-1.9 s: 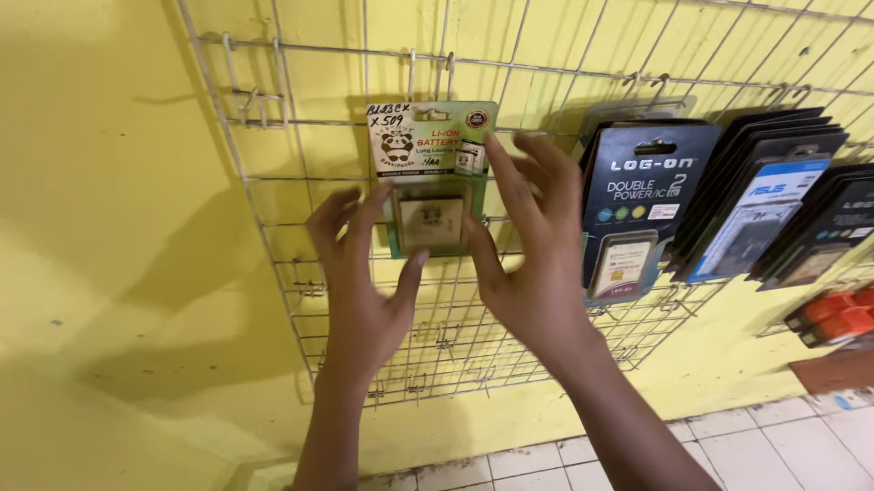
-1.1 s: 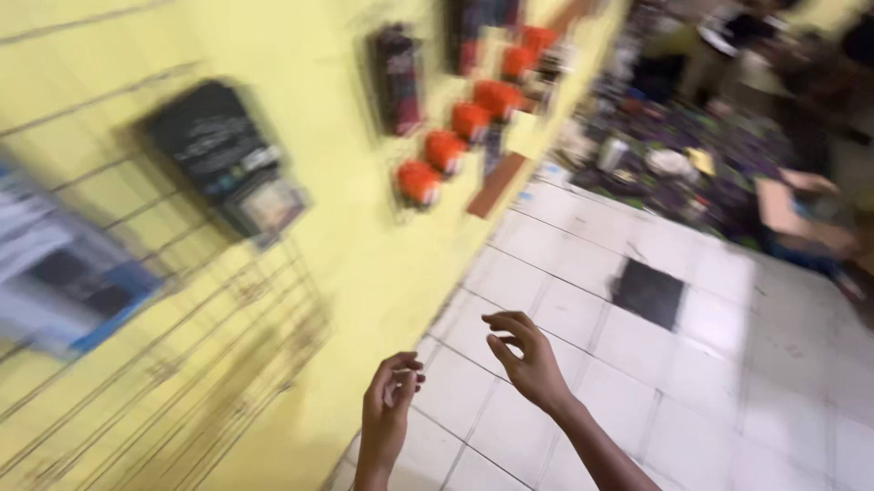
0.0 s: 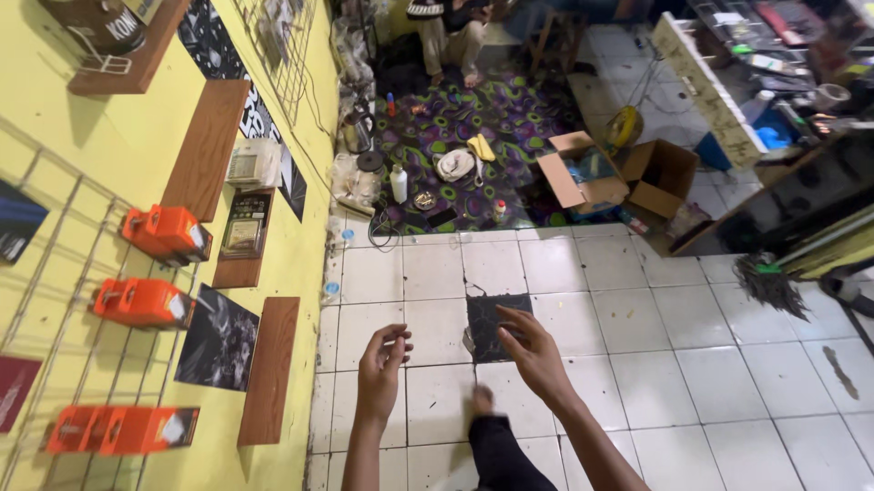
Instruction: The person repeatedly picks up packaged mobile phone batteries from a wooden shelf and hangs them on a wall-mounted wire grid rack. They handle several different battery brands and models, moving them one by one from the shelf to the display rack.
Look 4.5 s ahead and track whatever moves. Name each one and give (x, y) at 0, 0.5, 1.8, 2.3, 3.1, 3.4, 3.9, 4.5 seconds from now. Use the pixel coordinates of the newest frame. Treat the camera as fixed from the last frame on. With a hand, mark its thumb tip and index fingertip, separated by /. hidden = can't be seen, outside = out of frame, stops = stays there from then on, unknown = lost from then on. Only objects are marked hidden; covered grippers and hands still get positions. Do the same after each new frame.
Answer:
black Log-On battery pack: (247, 225) (247, 225) (280, 197) (315, 167) outside outside outside hidden
left hand: (401, 338)/(406, 328) (330, 244)/(309, 234) (261, 196)/(255, 214) (353, 174)/(290, 184) outside outside outside unknown
right hand: (500, 333)/(497, 308) (419, 200)/(413, 190) (350, 162)/(344, 163) (329, 174)/(332, 185) outside outside outside unknown

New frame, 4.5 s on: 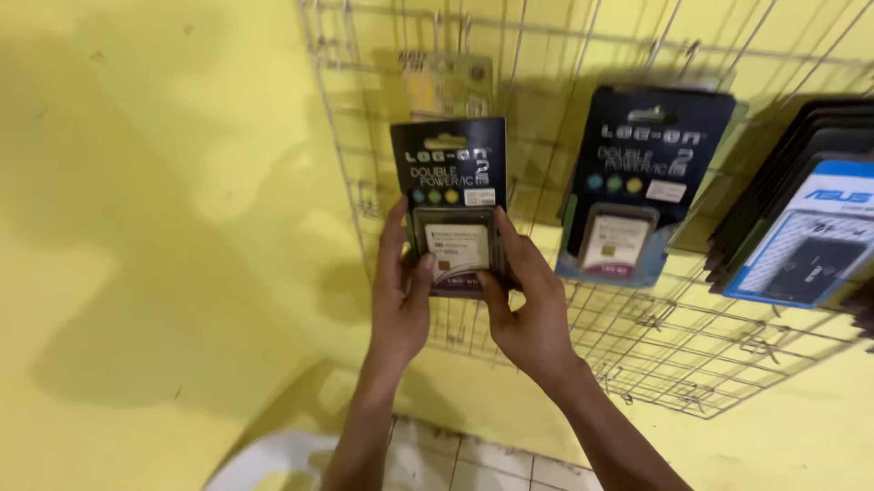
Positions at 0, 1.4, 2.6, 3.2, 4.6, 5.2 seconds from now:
left hand: (432, 255)/(403, 197) (583, 355)/(587, 331) outside outside outside outside
right hand: (482, 271)/(505, 207) (687, 451)/(710, 424) outside outside outside outside

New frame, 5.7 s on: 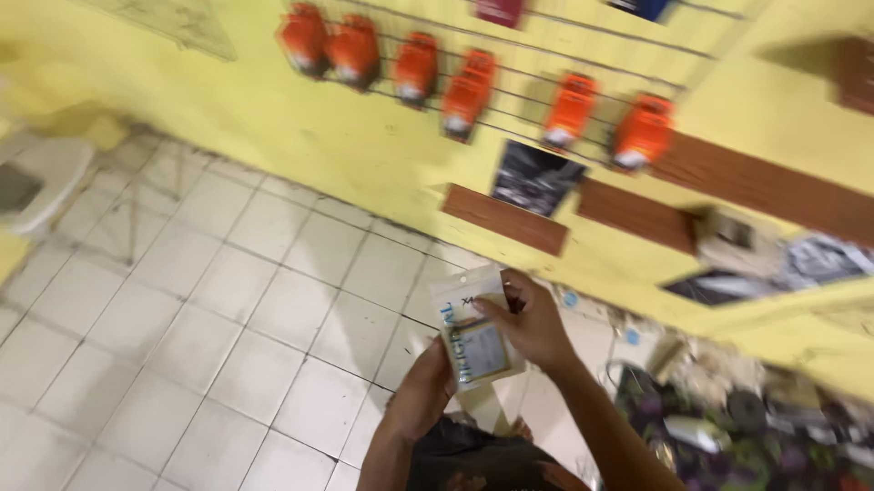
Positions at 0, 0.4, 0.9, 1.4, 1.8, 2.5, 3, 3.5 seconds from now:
white battery pouch with blue lettering: (475, 327) (233, 309) (129, 230) outside outside outside outside outside
left hand: (439, 343)/(464, 330) (222, 329)/(243, 306) (134, 250)/(156, 231) (14, 133)/(12, 115) outside outside outside outside
right hand: (476, 302)/(479, 288) (265, 326)/(256, 280) (121, 223)/(99, 189) (13, 67)/(10, 67) outside outside outside outside

